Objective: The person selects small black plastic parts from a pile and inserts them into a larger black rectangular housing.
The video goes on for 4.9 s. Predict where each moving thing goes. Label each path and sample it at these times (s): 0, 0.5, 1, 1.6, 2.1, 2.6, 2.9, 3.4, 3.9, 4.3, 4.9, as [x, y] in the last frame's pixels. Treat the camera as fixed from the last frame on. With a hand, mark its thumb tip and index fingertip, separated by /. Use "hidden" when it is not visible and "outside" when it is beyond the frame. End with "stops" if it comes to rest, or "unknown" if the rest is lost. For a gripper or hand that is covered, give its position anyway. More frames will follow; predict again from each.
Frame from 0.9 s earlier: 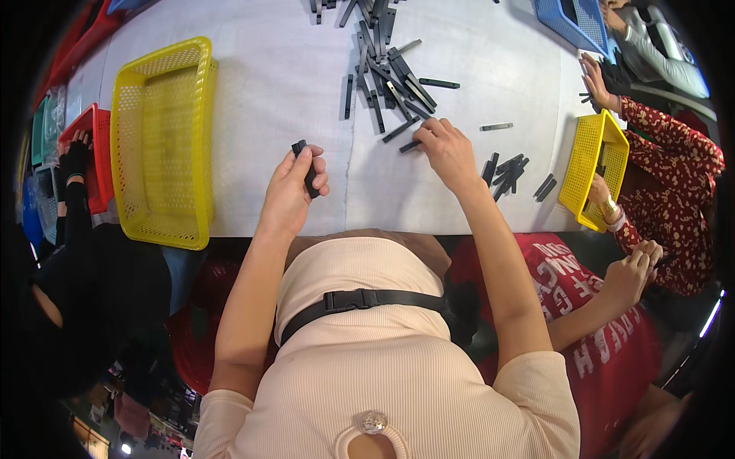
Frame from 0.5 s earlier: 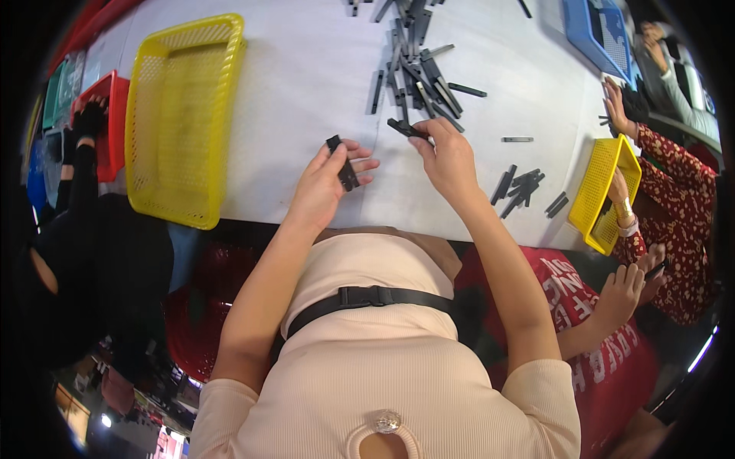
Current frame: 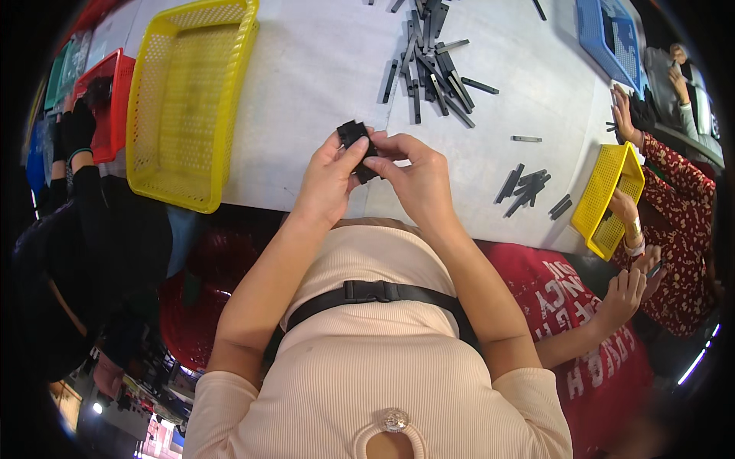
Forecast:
black rectangular block of plastic parts: [358, 150] [343, 154] [345, 147] [353, 155] [358, 222] [346, 172] [341, 138] [332, 143] [331, 142] [347, 145] [371, 187]
slim black plastic part: hidden [439, 96] [409, 117] [369, 148] hidden hidden hidden hidden hidden hidden hidden
slim black plastic part: hidden hidden hidden hidden hidden [425, 86] [380, 111] [314, 149] [313, 148] hidden hidden
slim black plastic part: hidden hidden hidden hidden hidden hidden [412, 67] [412, 67] [413, 105] [360, 139] hidden
left hand: [360, 138]/[367, 129] [346, 141]/[355, 135] [349, 134]/[360, 126] [366, 151]/[364, 138] [373, 221]/[378, 207] [357, 170]/[364, 156] [322, 114]/[353, 114] [329, 128]/[342, 121] [322, 125]/[342, 119] [355, 144]/[363, 125] [386, 206]/[394, 172]
right hand: [374, 158]/[378, 142] [434, 109]/[446, 107] [403, 137]/[413, 137] [370, 172]/[384, 158] [357, 193]/[353, 174] [421, 105]/[439, 106] [386, 142]/[397, 144] [399, 99]/[415, 97] [409, 118]/[423, 118] [361, 174]/[380, 161] [369, 195]/[354, 146]

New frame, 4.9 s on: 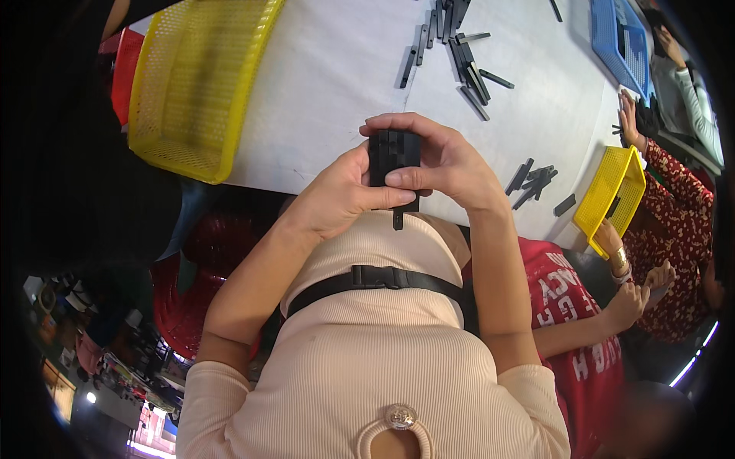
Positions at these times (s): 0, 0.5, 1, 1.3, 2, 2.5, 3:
black rectangular block of plastic parts: [394, 170] [387, 197] [388, 204] [361, 187] [348, 156] [348, 149] [361, 135]
slim black plastic part: hidden hidden [385, 167] [423, 123] [445, 123] [447, 117] [460, 122]
left hand: [409, 190]/[416, 157] [399, 217]/[407, 184] [396, 233]/[404, 200] [374, 208]/[383, 171] [363, 172]/[368, 136] [364, 163]/[368, 127] [376, 148]/[380, 113]
right hand: [393, 177]/[378, 128] [388, 181]/[375, 165] [402, 136]/[398, 135] [435, 92]/[421, 86] [445, 106]/[429, 91] [446, 113]/[442, 79] [455, 104]/[441, 89]

